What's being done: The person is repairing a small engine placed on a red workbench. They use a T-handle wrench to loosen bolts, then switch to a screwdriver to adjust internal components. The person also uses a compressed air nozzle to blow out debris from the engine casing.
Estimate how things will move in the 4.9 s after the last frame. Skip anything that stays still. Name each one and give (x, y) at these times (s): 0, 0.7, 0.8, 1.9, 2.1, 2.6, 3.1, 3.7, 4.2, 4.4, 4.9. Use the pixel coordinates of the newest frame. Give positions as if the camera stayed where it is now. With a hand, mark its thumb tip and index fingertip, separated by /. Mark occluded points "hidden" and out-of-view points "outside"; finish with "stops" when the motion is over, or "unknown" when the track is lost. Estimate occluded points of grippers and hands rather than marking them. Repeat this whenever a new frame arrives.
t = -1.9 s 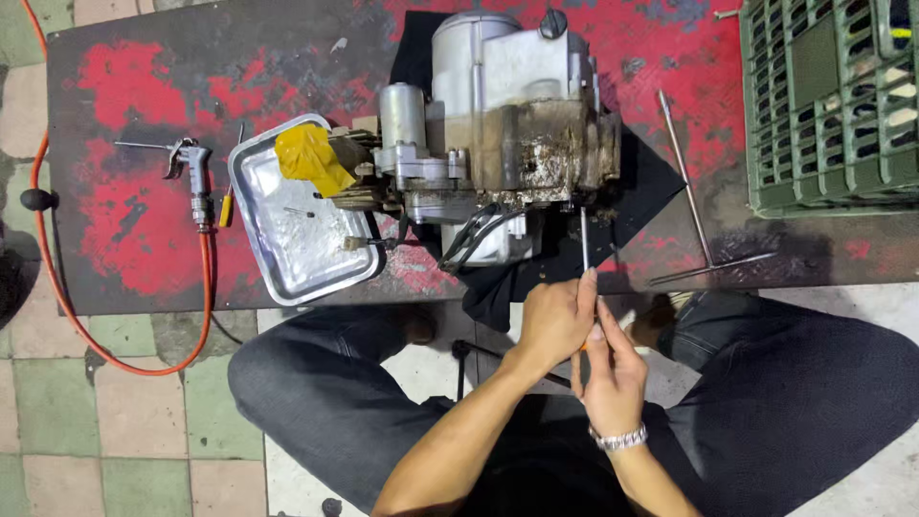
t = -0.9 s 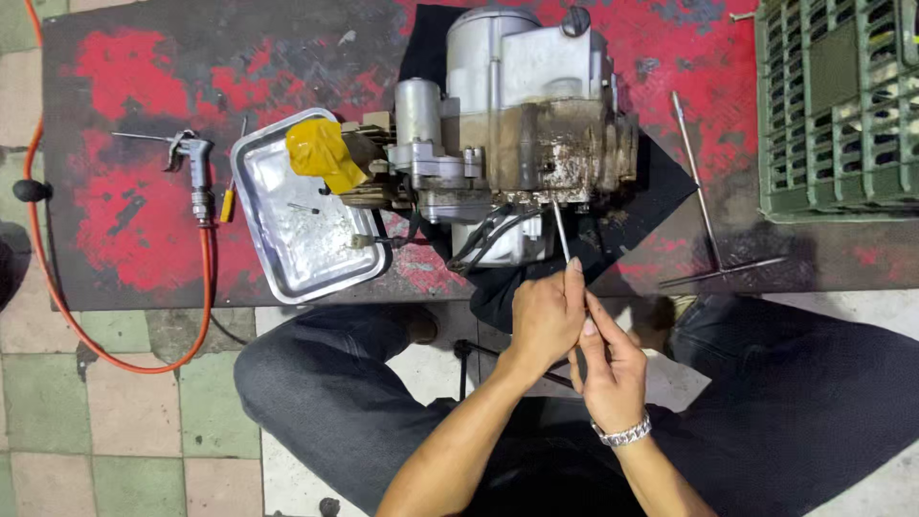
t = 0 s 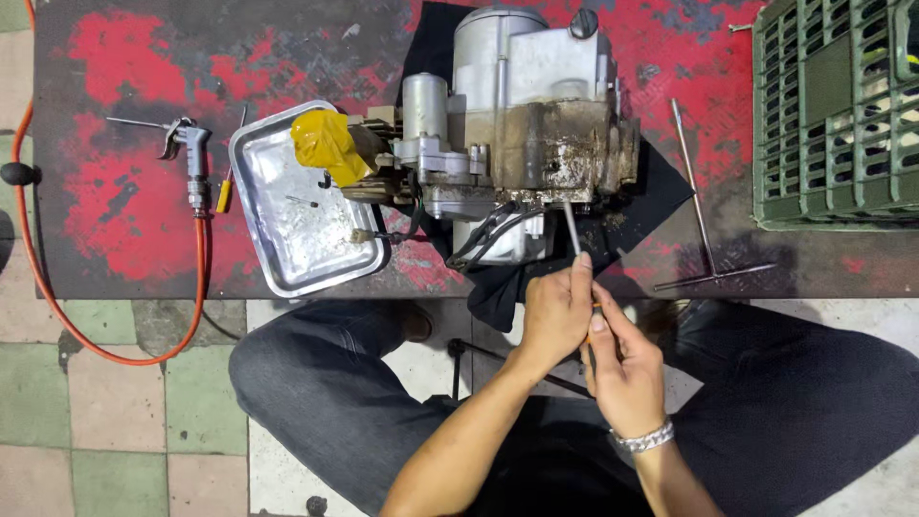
orange and black screwdriver: (587, 293) (591, 295) (584, 294) (544, 284) (538, 294) (538, 282) (566, 292) (569, 285) (569, 285) (571, 283) (586, 271)
left hand: (585, 259)/(592, 291) (586, 265)/(595, 298) (584, 264)/(591, 298) (547, 250)/(559, 284) (540, 262)/(546, 294) (541, 248)/(548, 282) (567, 252)/(575, 287) (566, 243)/(572, 280) (566, 242)/(570, 281) (567, 239)/(570, 278) (585, 233)/(581, 270)
right hand: (594, 324)/(587, 294) (593, 330)/(587, 298) (591, 330)/(585, 299) (531, 341)/(556, 295) (503, 356)/(542, 306) (500, 339)/(538, 289) (558, 342)/(574, 296) (554, 335)/(578, 286) (554, 334)/(563, 288) (558, 331)/(568, 285) (588, 321)/(584, 283)

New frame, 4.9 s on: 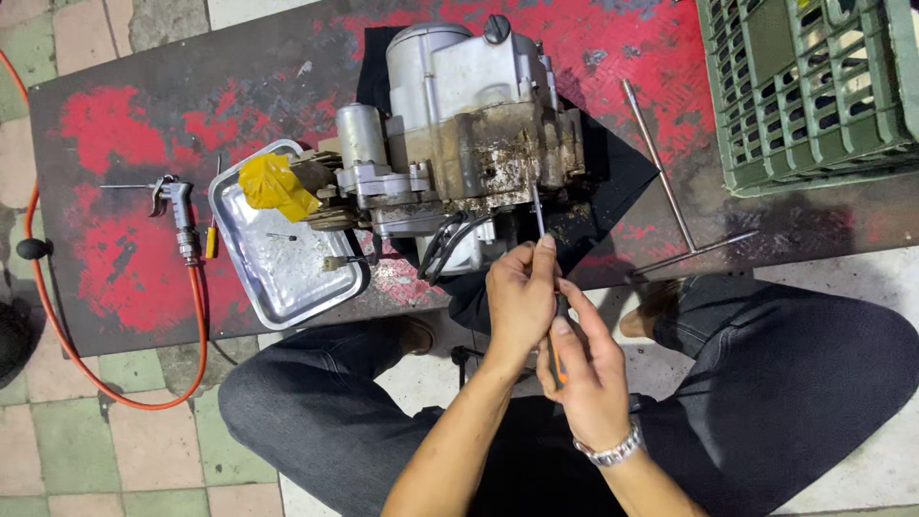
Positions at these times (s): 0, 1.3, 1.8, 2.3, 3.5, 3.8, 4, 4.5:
orange and black screwdriver: (553, 279) (547, 275) (548, 285) (548, 255) (559, 265) (557, 256) (559, 250) (554, 256)
left hand: (546, 241)/(550, 278) (542, 230)/(549, 267) (540, 240)/(553, 275) (538, 227)/(554, 261) (555, 216)/(556, 254) (553, 208)/(554, 240) (557, 212)/(554, 245) (553, 201)/(550, 239)
right hand: (556, 331)/(553, 291) (550, 315)/(549, 273) (552, 319)/(554, 269) (550, 311)/(556, 264) (564, 306)/(559, 266) (560, 293)/(564, 251) (563, 293)/(563, 253) (565, 285)/(556, 247)

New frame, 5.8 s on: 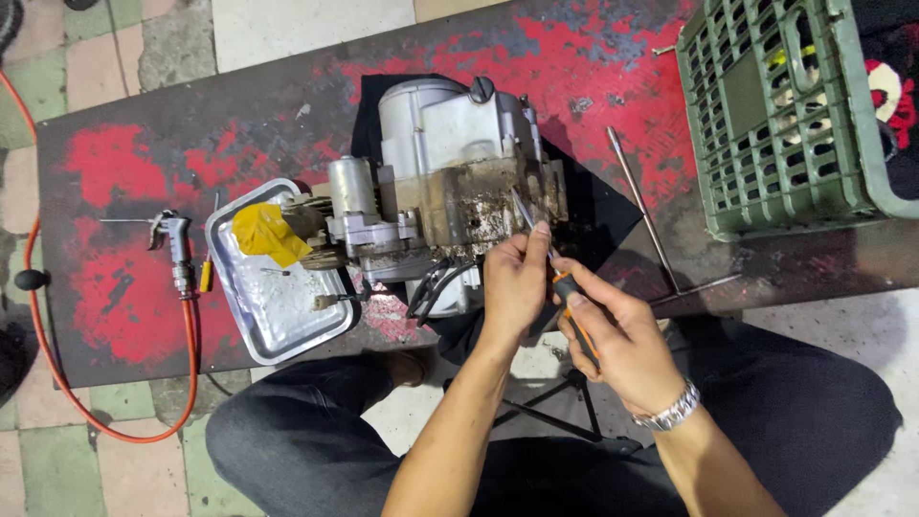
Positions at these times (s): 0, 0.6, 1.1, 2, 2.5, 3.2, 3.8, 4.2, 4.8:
orange and black screwdriver: (554, 261) (552, 253) (547, 274) (549, 266) (546, 242) (547, 252) (572, 247) (621, 200) (614, 173)
left hand: (543, 223)/(554, 264) (542, 211)/(551, 255) (542, 228)/(545, 268) (542, 220)/(551, 262) (537, 205)/(549, 246) (539, 208)/(549, 254) (557, 214)/(572, 249) (585, 179)/(613, 199) (565, 162)/(612, 171)
right hand: (572, 302)/(554, 266) (568, 293)/(552, 254) (550, 312)/(543, 271) (565, 302)/(548, 263) (565, 283)/(547, 248) (562, 292)/(545, 254) (598, 286)/(575, 254) (651, 211)/(626, 194) (646, 184)/(622, 171)

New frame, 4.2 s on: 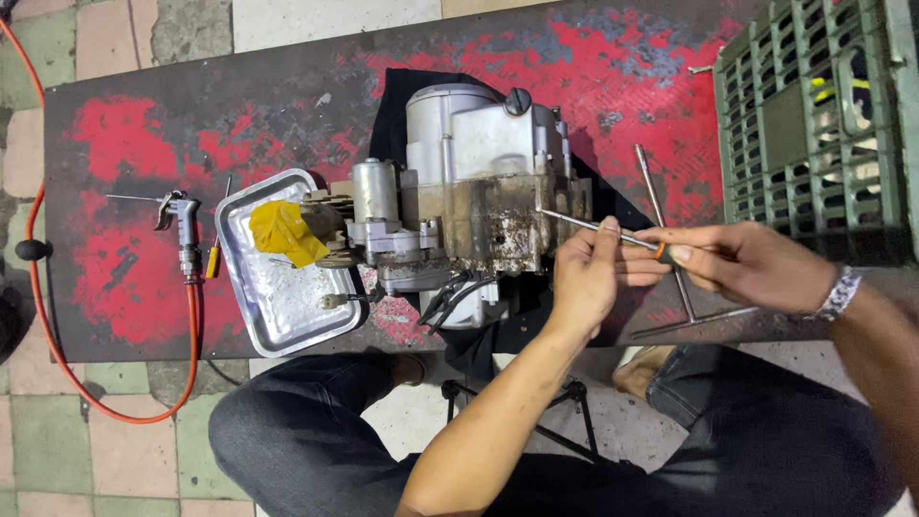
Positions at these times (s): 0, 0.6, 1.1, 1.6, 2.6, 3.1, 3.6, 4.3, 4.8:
orange and black screwdriver: (642, 243) (638, 217) (641, 209) (611, 209) (529, 304) (514, 304) (516, 299) (504, 294) (502, 304)
left hand: (608, 219)/(633, 241) (590, 201)/(636, 215) (593, 194)/(651, 216) (561, 195)/(615, 210) (523, 243)/(537, 279) (515, 239)/(524, 274) (514, 238)/(524, 271) (511, 238)/(522, 264) (516, 239)/(531, 262)
right hand: (673, 259)/(646, 236) (671, 232)/(645, 213) (674, 215)/(649, 212) (620, 210)/(604, 208) (521, 319)/(515, 272) (494, 312)/(493, 260) (502, 310)/(511, 260) (486, 315)/(509, 269) (477, 318)/(501, 259)

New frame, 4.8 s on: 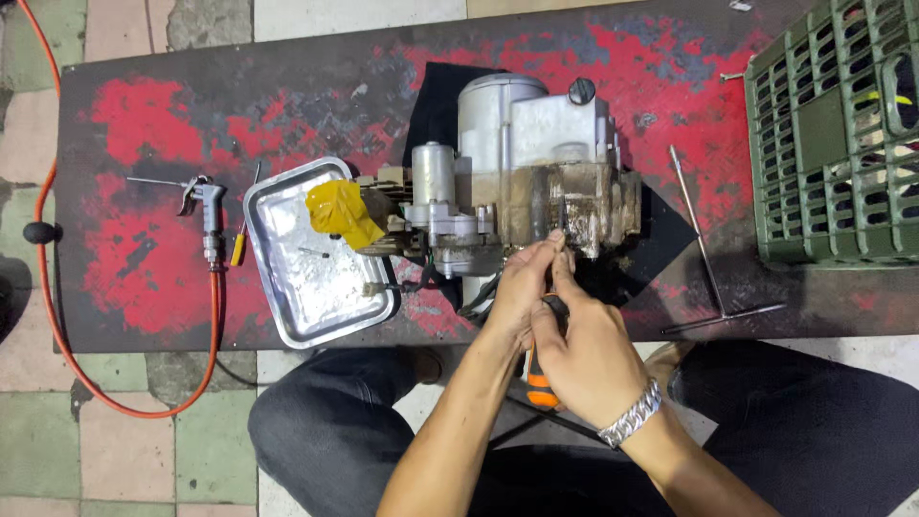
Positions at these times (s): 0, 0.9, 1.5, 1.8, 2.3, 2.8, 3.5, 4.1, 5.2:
orange and black screwdriver: (550, 290) (572, 288) (582, 290) (588, 285) (595, 283) (582, 286) (585, 283) (580, 284) (575, 282)
left hand: (558, 229)/(571, 253) (562, 229)/(565, 263) (574, 232)/(579, 270) (576, 224)/(586, 265) (579, 227)/(591, 267) (572, 226)/(579, 264) (577, 220)/(581, 262) (573, 222)/(580, 258) (564, 210)/(575, 246)
right hand: (539, 300)/(558, 244) (580, 306)/(568, 264) (582, 311)/(582, 263) (590, 307)/(588, 260) (596, 306)/(584, 266) (583, 311)/(582, 263) (585, 295)/(588, 243) (577, 297)/(583, 244) (568, 289)/(576, 239)

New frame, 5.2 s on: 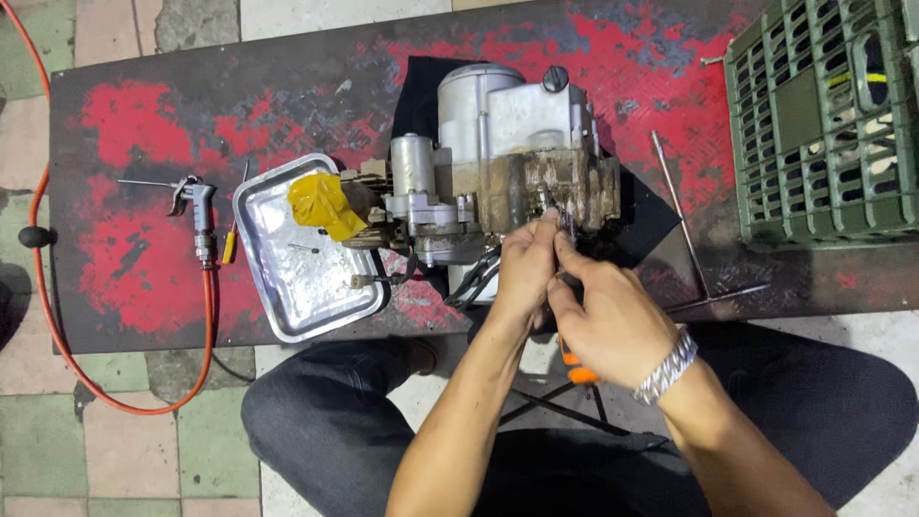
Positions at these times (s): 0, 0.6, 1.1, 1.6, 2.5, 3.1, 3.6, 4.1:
orange and black screwdriver: (563, 273) (552, 272) (552, 282) (552, 278) (578, 287) (666, 230) (656, 227) (637, 247)
left hand: (552, 203)/(564, 238) (547, 207)/(556, 241) (552, 219)/(557, 253) (547, 211)/(552, 248) (573, 222)/(574, 264) (625, 202)/(649, 224) (611, 196)/(632, 221) (603, 207)/(621, 237)
right hand: (553, 280)/(561, 231) (540, 283)/(555, 233) (542, 290)/(558, 240) (547, 280)/(558, 225) (572, 302)/(578, 250) (686, 247)/(662, 228) (678, 241)/(648, 227) (656, 257)/(628, 234)

